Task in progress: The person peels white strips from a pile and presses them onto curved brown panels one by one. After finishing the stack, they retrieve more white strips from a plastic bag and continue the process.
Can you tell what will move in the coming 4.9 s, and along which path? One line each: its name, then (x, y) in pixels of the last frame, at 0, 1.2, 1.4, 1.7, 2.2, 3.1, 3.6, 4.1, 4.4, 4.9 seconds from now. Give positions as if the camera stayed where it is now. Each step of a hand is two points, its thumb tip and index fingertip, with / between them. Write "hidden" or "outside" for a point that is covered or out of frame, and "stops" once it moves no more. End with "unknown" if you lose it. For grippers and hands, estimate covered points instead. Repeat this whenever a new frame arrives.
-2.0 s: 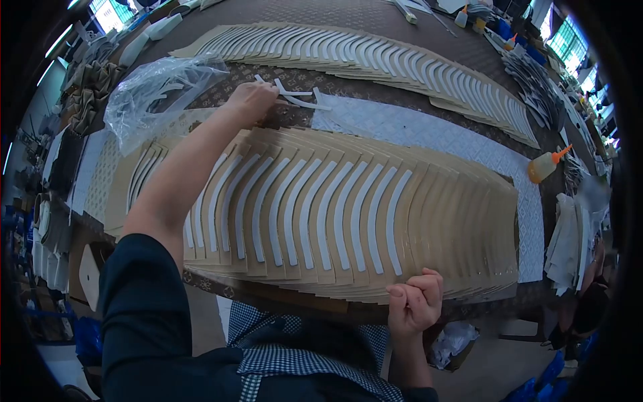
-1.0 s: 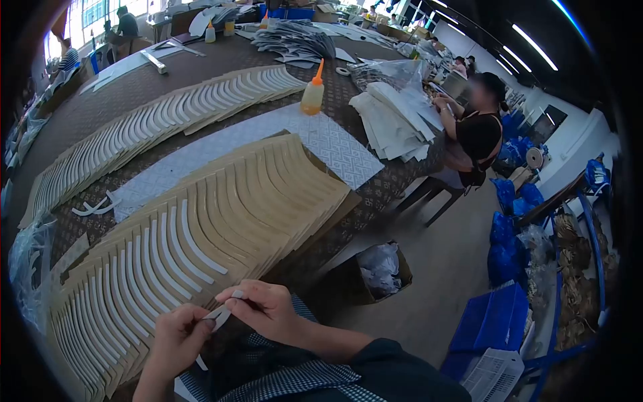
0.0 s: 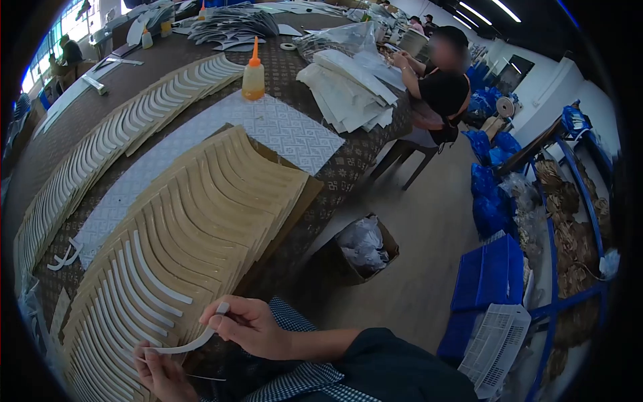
curved white strip: (191, 345) (134, 341) (129, 319) (135, 294) (151, 264) (153, 261) (157, 263) (158, 263) (153, 263) (145, 265)
curved white strip: (186, 375) (81, 314) (91, 283) (101, 252) (120, 229) (126, 224) (126, 225) (125, 225) (120, 223) (131, 267)
left hand: (141, 347)/(136, 337) (89, 309)/(91, 309) (101, 278)/(103, 276) (117, 246)/(117, 249) (138, 222)/(135, 221) (141, 222)/(137, 220) (140, 221)/(135, 219) (140, 221)/(134, 217) (131, 214)/(128, 210) (106, 221)/(115, 208)
right hand: (213, 320)/(202, 320) (190, 354)/(180, 343) (178, 351)/(167, 339) (162, 328)/(147, 313) (168, 289)/(157, 273) (184, 289)/(171, 280) (193, 288)/(178, 280) (197, 290)/(183, 282) (197, 293)/(183, 284) (177, 307)/(157, 286)

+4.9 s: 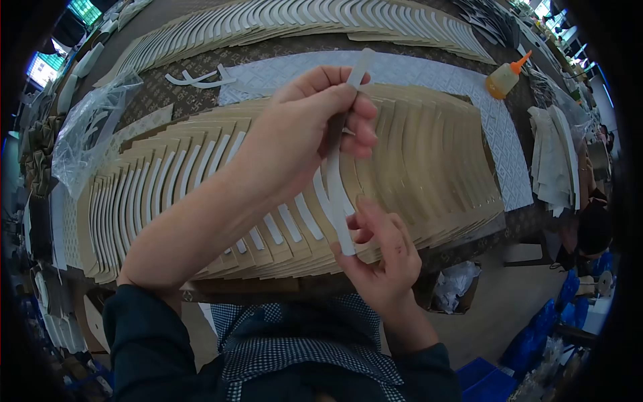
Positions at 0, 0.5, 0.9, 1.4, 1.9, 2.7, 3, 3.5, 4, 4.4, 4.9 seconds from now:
curved white strip: (335, 161) (340, 162) (347, 164) (347, 162) (349, 167) (350, 171) stops
left hand: (350, 85)/(367, 82) (351, 104)/(349, 81) (357, 95)/(357, 95) (357, 105)/(352, 105) (358, 110)/(353, 107) (346, 139)/(345, 132) (344, 146)/(342, 140) (344, 147)/(341, 142) (346, 144)/(347, 132) (352, 129)/(355, 116) (238, 73)/(243, 62)
right hand: (340, 240)/(352, 210) (348, 248)/(356, 232) (362, 239)/(370, 224) (358, 223)/(371, 205) (367, 221)/(376, 210) (374, 226)/(376, 214) (376, 226)/(375, 215) (378, 225)/(378, 215) (376, 233)/(376, 218) (372, 238)/(376, 222) (382, 245)/(384, 240)

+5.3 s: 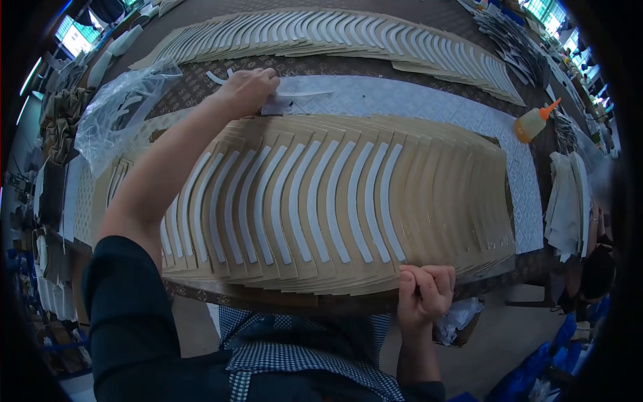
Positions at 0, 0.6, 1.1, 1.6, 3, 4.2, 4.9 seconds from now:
curved white strip: (296, 94) (425, 152) (452, 258) (385, 216) (392, 195) (390, 202) (397, 196)
curved white strip: (271, 96) (360, 131) (379, 214) (409, 149) (410, 125) (416, 130) (419, 124)
left hand: (264, 94)/(268, 89) (347, 136)/(345, 123) (388, 245)/(379, 216) (423, 194)/(420, 180) (412, 145)/(406, 140) (411, 145)/(406, 138) (429, 140)/(411, 137)

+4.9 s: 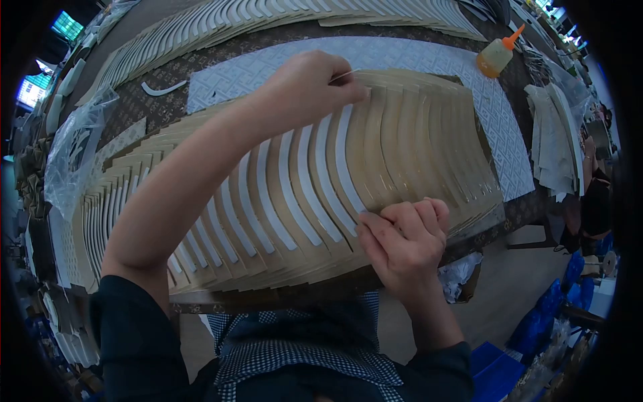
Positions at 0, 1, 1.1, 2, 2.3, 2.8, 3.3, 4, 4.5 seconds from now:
curved white strip: (344, 75) (319, 170) (332, 167) (368, 203) (375, 176) (364, 155) (363, 154) (364, 162) (364, 163)
left hand: (359, 91)/(340, 93) (313, 55)/(345, 71) (317, 34)/(364, 56) (347, 112)/(344, 119) (362, 95)/(358, 100) (363, 98)/(356, 95) (362, 98)/(357, 93) (361, 125)/(355, 118) (361, 130)/(355, 122)
right hand: (370, 229)/(371, 215) (368, 232)/(384, 202) (383, 231)/(406, 199) (381, 245)/(403, 228) (380, 217)/(398, 201) (369, 200)/(390, 185) (377, 212)/(391, 196) (388, 220)/(390, 206) (389, 222)/(389, 207)

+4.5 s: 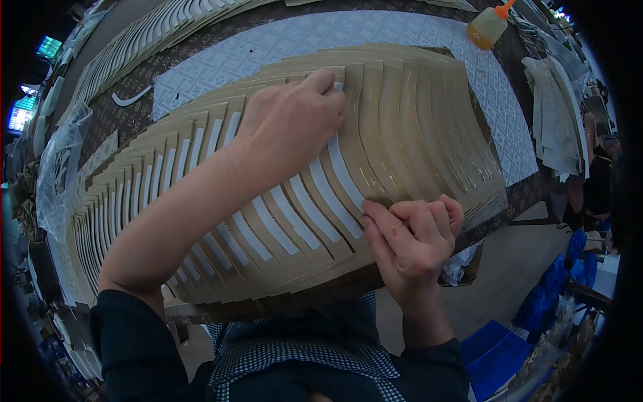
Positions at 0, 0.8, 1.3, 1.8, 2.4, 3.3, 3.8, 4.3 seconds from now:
curved white strip: (130, 102) (130, 102) (130, 102) (127, 96) (155, 211) (318, 208) (336, 209) (360, 144)
left hand: (333, 118)/(326, 110) (332, 120)/(325, 111) (289, 82)/(283, 81) (143, 94)/(143, 91) (264, 237)/(286, 223) (270, 94)/(278, 103) (309, 81)/(307, 87) (354, 73)/(347, 73)
right hand: (373, 223)/(372, 208) (372, 237)/(375, 215) (375, 232)/(373, 217) (391, 240)/(391, 226) (305, 295)/(284, 223) (413, 253)/(392, 231) (394, 271)/(399, 252) (380, 206)/(393, 189)

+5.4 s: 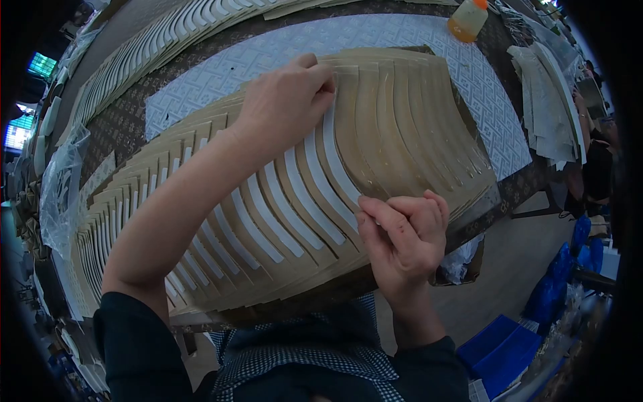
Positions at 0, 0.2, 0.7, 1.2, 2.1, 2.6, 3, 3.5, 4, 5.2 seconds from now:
curved white strip: (332, 151) (333, 156) (334, 157) (334, 160) (336, 162) (337, 166) (334, 159) (340, 162) stops
clear plastic bag of white strips: (62, 184) (62, 184) (62, 184) (62, 184) (62, 184) (62, 184) (62, 184) (62, 184) (63, 194) (78, 176)
left hand: (325, 94)/(322, 87) (323, 116)/(322, 106) (324, 135)/(321, 123) (326, 134)/(318, 128) (320, 134)/(322, 123) (328, 154)/(323, 122) (334, 126)/(325, 99) (263, 105)/(255, 92) (61, 188)/(64, 181) (68, 191)/(67, 194)
right hand: (366, 217)/(368, 203) (368, 216)/(370, 203) (372, 216)/(370, 204) (370, 241)/(374, 215) (375, 236)/(376, 215) (374, 235)/(374, 216) (374, 237)/(375, 217) (391, 265)/(392, 253) (395, 224)/(397, 210) (430, 170)/(434, 156)

